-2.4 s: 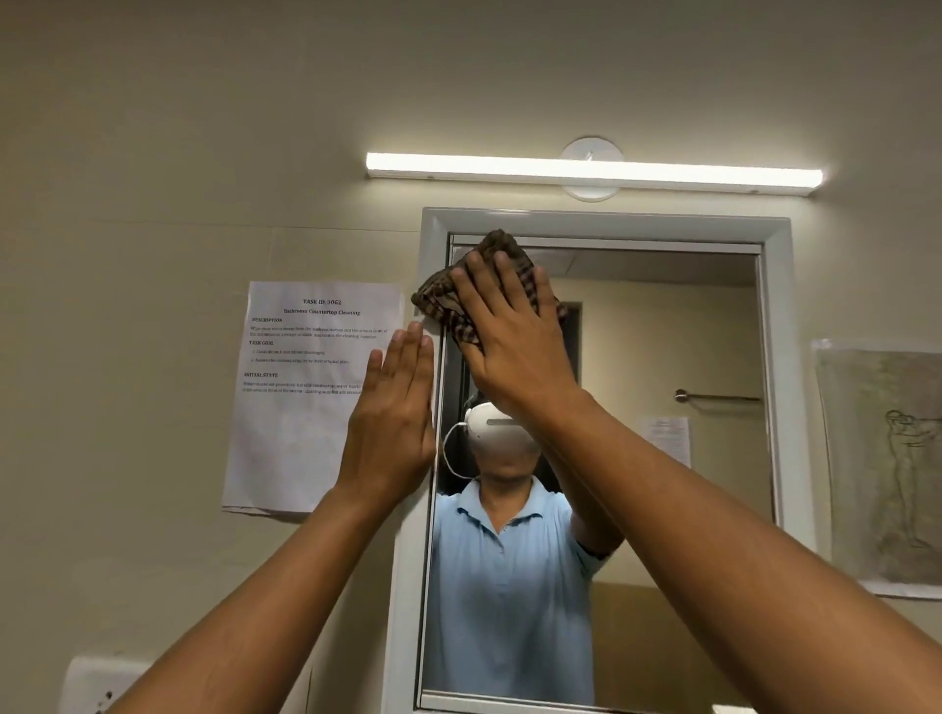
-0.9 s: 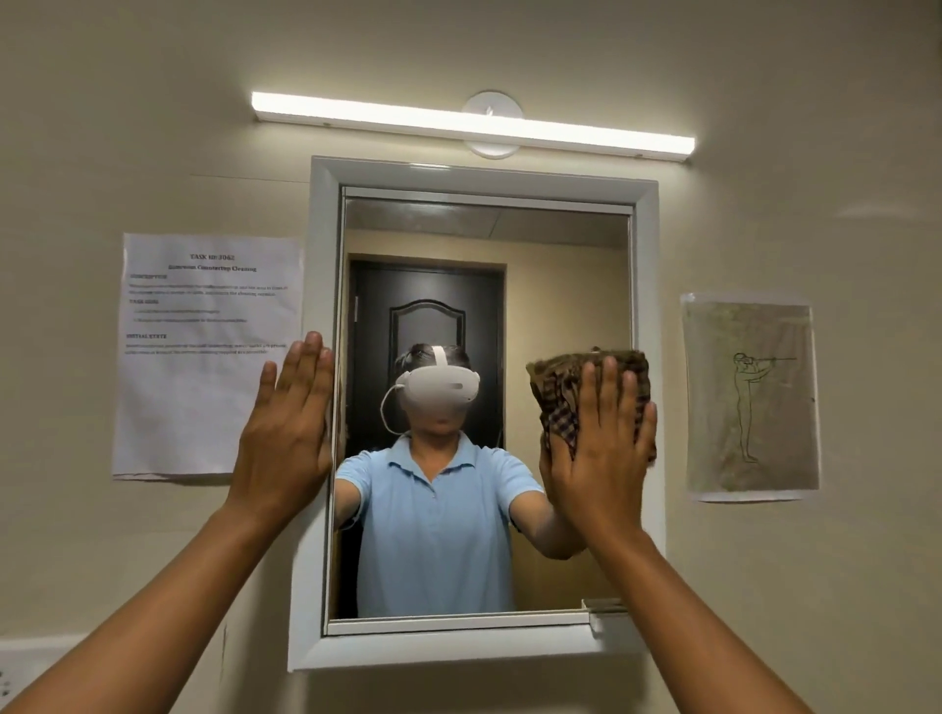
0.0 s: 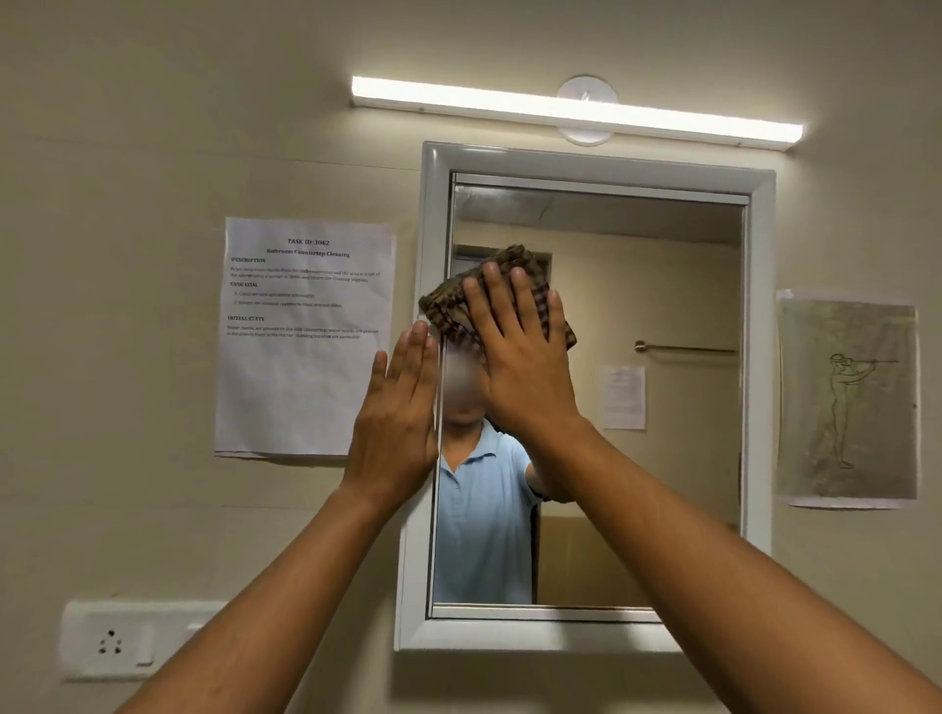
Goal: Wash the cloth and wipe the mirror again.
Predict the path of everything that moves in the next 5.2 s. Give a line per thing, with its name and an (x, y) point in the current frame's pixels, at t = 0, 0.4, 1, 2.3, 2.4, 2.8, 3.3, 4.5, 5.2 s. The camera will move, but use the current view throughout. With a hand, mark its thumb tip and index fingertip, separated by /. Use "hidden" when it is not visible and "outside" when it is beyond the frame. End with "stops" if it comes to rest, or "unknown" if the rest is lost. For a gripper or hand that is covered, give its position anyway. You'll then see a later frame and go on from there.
brown checkered cloth: (497, 302) (490, 422) (630, 373) (493, 386) (494, 413) (486, 508) (628, 447) (463, 559) (571, 626)
left hand: (429, 400)/(427, 339) (420, 449)/(418, 379) (436, 459)/(437, 387) (429, 477)/(426, 402) (423, 485)/(423, 412) (408, 528)/(415, 454) (432, 537)/(426, 463) (391, 569)/(409, 495) (434, 610)/(431, 535)
right hand: (470, 350)/(479, 285) (458, 466)/(460, 400) (607, 418)/(613, 354) (462, 431)/(464, 367) (462, 457)/(463, 395) (466, 555)/(456, 487) (598, 484)/(610, 421) (415, 595)/(455, 521) (599, 665)/(543, 616)

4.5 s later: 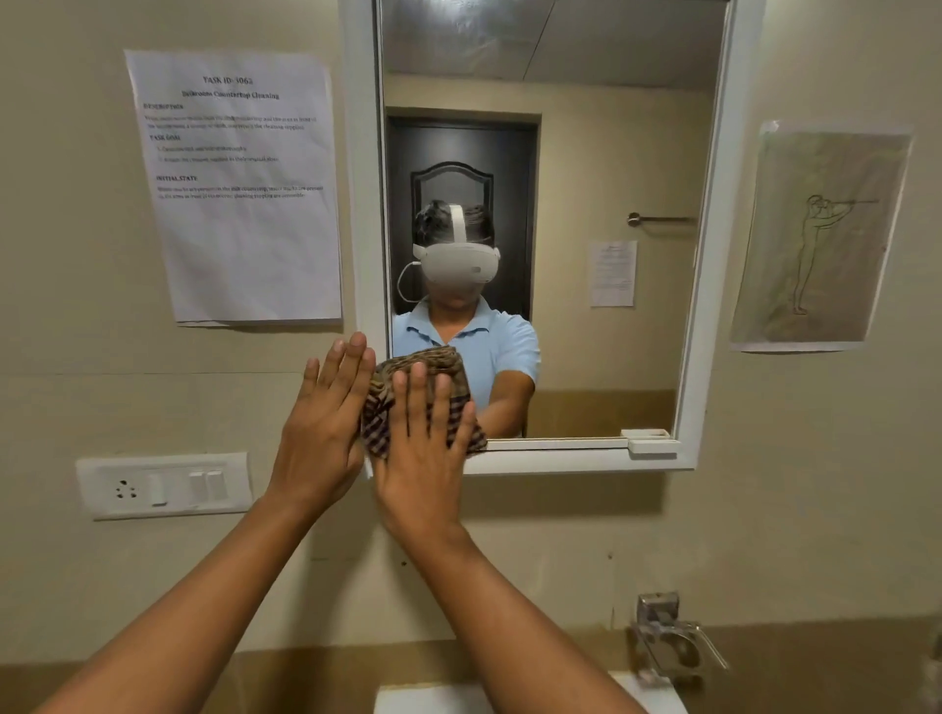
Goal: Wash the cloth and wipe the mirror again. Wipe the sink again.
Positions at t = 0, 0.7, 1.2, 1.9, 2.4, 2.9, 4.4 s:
brown checkered cloth: (421, 403) (520, 454) (639, 494) outside outside outside (601, 711)
left hand: (353, 413)/(365, 349) (395, 445)/(388, 384) (409, 451)/(388, 390) outside outside outside/(434, 698) outside/(434, 708)
right hand: (379, 435)/(411, 371) (542, 481)/(496, 448) (679, 543)/(620, 477) outside outside outside/(600, 701) outside/(577, 699)

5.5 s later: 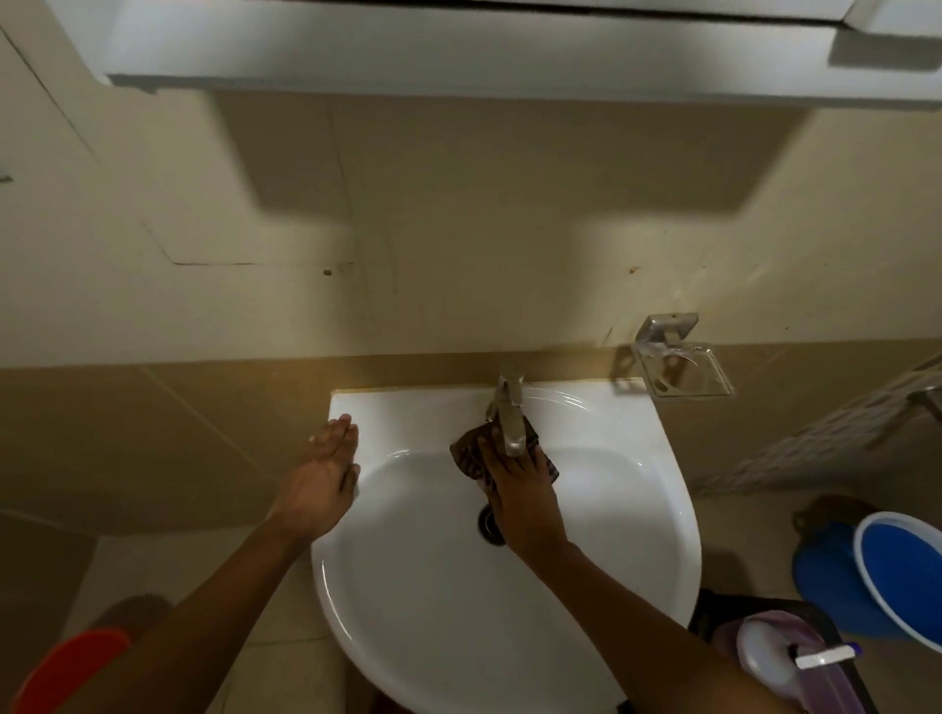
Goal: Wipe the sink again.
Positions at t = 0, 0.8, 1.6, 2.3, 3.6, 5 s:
brown checkered cloth: (500, 453) (460, 430) (380, 421) (332, 567) (450, 703) (614, 542)
left hand: (356, 462)/(348, 429) (351, 468)/(346, 424) (317, 485)/(321, 447) (311, 512)/(316, 487) (347, 663)/(340, 600) (369, 594)/(334, 541)
right hand: (485, 482)/(487, 440) (434, 447)/(456, 410) (346, 428)/(363, 394) (317, 602)/(307, 584) outside/(431, 664) (585, 567)/(580, 522)

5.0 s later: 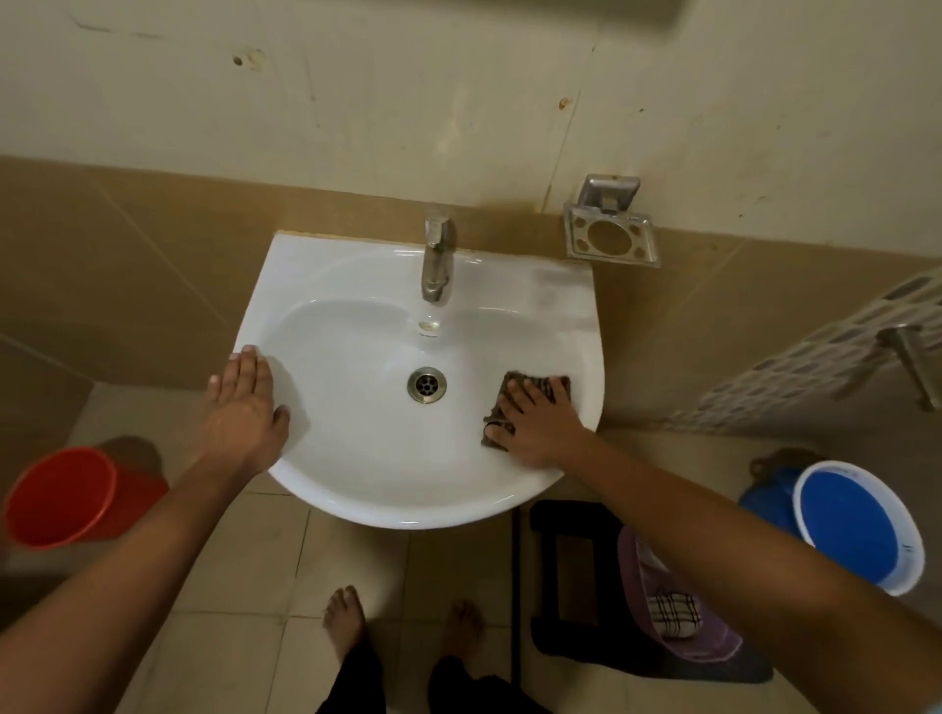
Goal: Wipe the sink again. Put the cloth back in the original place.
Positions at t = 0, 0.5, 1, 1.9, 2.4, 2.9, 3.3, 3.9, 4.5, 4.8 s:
brown checkered cloth: (525, 408) (351, 431) (355, 434) (490, 389) (374, 461) (403, 412) (528, 442) (733, 615) (728, 625) (711, 620)
left hand: (281, 407)/(254, 357) (265, 385)/(262, 335) (273, 372)/(269, 326) (274, 366)/(267, 319) (288, 374)/(276, 325) (374, 364)/(415, 384) (529, 425)/(548, 425) (738, 596)/(740, 600) (734, 622)/(741, 630) (702, 612)/(716, 614)
right hand: (490, 421)/(501, 390) (323, 436)/(341, 401) (336, 443)/(340, 404) (479, 411)/(478, 375) (370, 452)/(379, 457) (419, 381)/(394, 386) (543, 440)/(551, 426) (765, 629)/(778, 609) (740, 611)/(724, 611) (713, 603)/(711, 599)

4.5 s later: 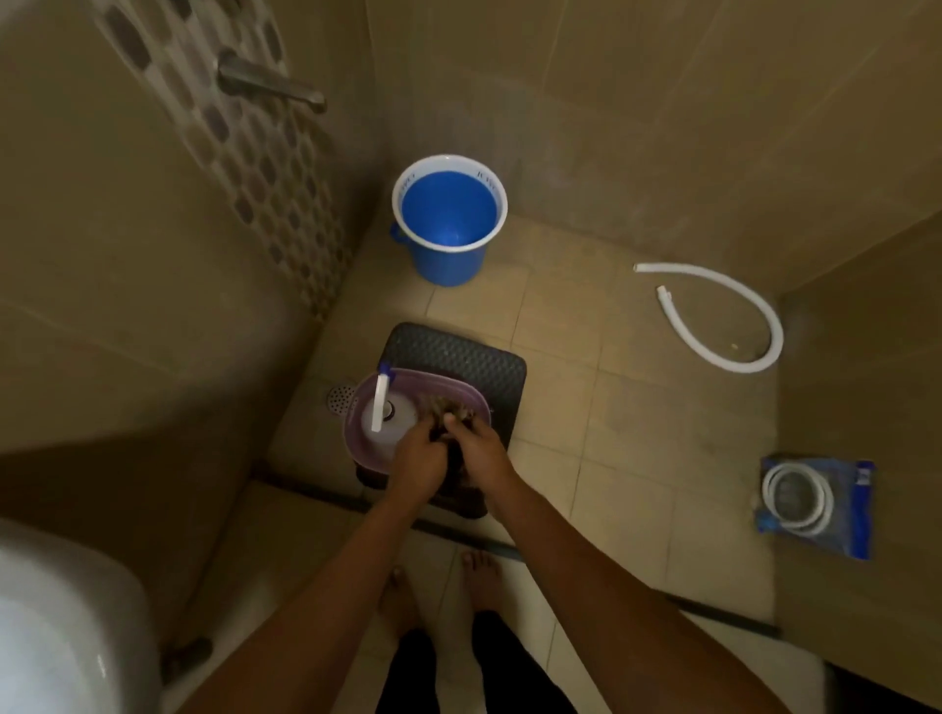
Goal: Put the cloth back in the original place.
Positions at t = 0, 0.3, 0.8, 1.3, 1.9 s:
left hand: (444, 432)/(456, 422) (438, 444)/(447, 423) (439, 447)/(437, 434) (440, 438)/(443, 435) (432, 443)/(431, 451)
right hand: (438, 418)/(444, 419) (438, 420)/(440, 412) (454, 409)/(449, 414) (439, 436)/(445, 401) (435, 439)/(438, 408)

